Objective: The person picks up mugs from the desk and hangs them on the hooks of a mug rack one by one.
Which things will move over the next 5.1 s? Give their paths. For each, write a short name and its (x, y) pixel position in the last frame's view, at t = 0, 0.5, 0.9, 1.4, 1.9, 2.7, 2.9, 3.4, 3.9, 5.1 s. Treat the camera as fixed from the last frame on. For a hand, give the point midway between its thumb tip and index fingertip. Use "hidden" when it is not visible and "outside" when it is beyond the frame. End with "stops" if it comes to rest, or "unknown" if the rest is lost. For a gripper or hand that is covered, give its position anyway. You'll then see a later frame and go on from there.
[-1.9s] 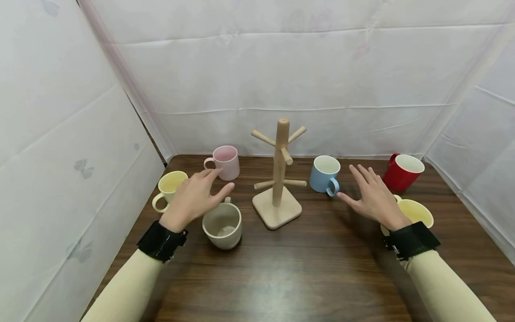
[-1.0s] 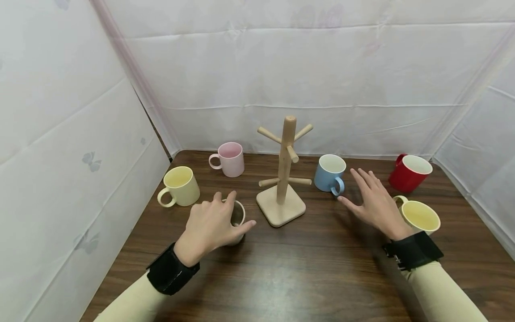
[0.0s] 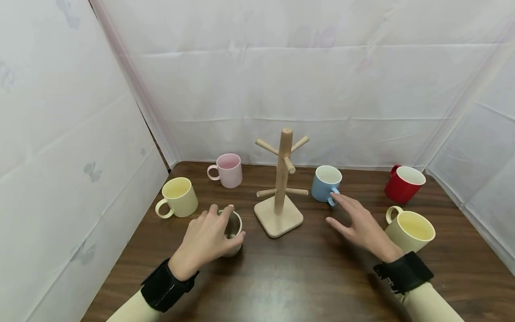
beige mug: (231, 232) (233, 238) (242, 241) (252, 245) (256, 240) (258, 235) (259, 234) (262, 231) (261, 226) (260, 222)
left hand: (230, 221) (231, 225) (238, 231) (246, 235) (247, 231) (247, 228) (247, 228) (246, 226) (243, 223) (239, 218)
right hand: (324, 209) (306, 225) (294, 236) (286, 238) (279, 233) (275, 231) (275, 232) (278, 229) (278, 225) (274, 224)

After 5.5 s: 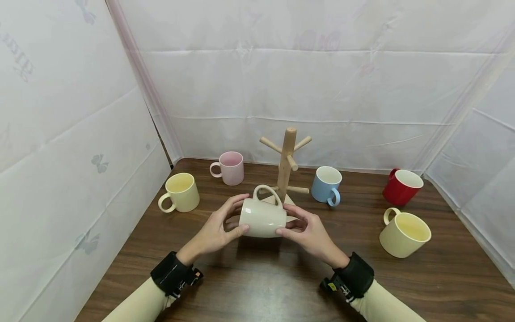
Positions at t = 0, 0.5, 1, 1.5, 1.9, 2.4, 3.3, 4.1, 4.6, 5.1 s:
left hand: (241, 212) (242, 211) (243, 210) (246, 209) (250, 204) (252, 203) (253, 201) (253, 196) stops

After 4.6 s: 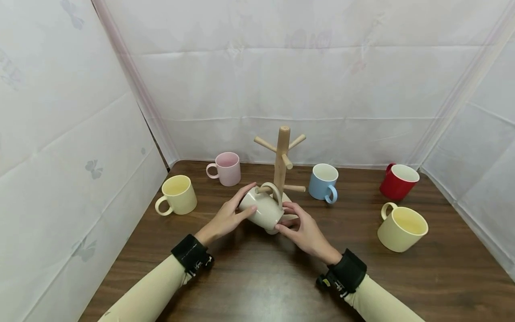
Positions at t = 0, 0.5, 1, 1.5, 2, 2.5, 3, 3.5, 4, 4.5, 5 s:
left hand: (248, 196) (248, 196) (246, 196) (244, 194) (246, 188) (252, 190) (252, 191) (253, 190) (252, 189) (253, 184) (255, 178)
right hand: (272, 216) (274, 215) (277, 213) (283, 207) (292, 193) (291, 189) (291, 189) (292, 189) (292, 191) (292, 196) (285, 205)

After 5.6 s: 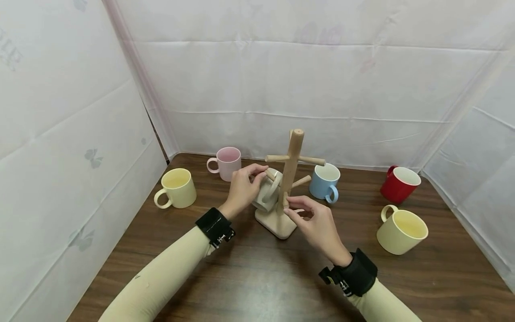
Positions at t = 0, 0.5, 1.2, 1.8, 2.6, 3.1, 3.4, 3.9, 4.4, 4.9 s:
left hand: (260, 171) (260, 171) (260, 170) (260, 170) (256, 173) (245, 176) (232, 175) (206, 173) (191, 178) (186, 180)
right hand: (281, 206) (280, 206) (283, 204) (283, 204) (290, 206) (293, 208) (294, 208) (295, 208) stops

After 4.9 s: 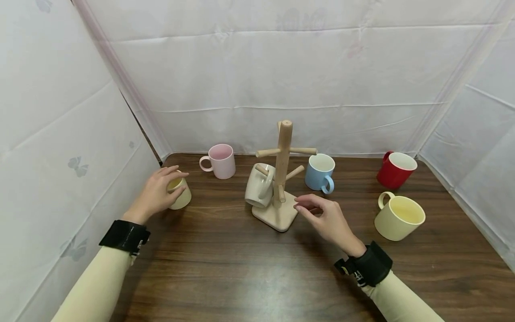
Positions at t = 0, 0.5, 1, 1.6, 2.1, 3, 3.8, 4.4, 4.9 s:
pale yellow mug: (177, 191) (177, 192) (178, 194) (181, 198) (182, 201) (196, 206) (215, 214) (235, 218) (249, 220)
left hand: (179, 182) (178, 182) (179, 183) (181, 187) (182, 191) (192, 189) (209, 196) (226, 200) (238, 201)
right hand: (291, 206) (290, 207) (290, 207) (290, 207) (288, 208) (288, 210) (283, 212) (278, 215) (278, 214)

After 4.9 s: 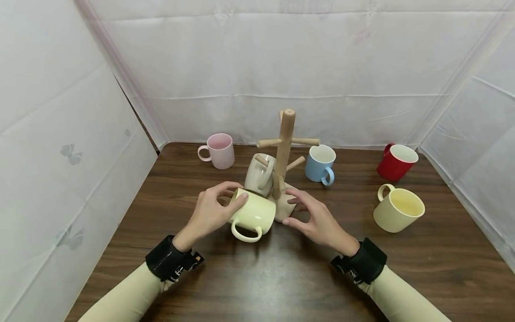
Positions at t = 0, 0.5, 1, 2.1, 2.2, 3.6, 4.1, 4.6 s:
pale yellow mug: (253, 214) (263, 215) (269, 216) (281, 214) stops
left hand: (238, 193) (246, 193) (252, 196) (261, 213) (261, 214) (262, 212) stops
right hand: (279, 207) (275, 217) (276, 219) (287, 215) (288, 215) (290, 210) (293, 211) (292, 207)

